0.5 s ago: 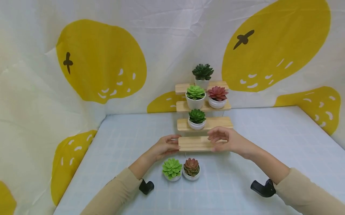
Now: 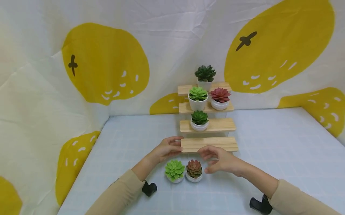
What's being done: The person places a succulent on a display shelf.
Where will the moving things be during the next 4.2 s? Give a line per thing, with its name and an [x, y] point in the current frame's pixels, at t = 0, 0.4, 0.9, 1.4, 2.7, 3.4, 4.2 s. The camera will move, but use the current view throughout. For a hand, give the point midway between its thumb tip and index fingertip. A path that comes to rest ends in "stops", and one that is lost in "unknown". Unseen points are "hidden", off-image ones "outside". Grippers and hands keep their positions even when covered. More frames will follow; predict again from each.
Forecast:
reddish-brown and green succulent in a round white pot: [194, 171] [194, 171] [194, 170] [194, 171] [218, 136] [220, 122] [221, 119]
right hand: [202, 162] [198, 169] [192, 174] [192, 175] [217, 136] [220, 121] [224, 119]

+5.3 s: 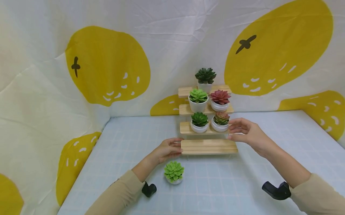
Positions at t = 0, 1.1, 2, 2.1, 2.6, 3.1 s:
light green succulent in a low round white pot: [174, 172] [174, 172] [173, 173] [173, 173] [184, 171] [197, 155]
right hand: [229, 131] [191, 164] [172, 177] [172, 177] [183, 174] [195, 157]

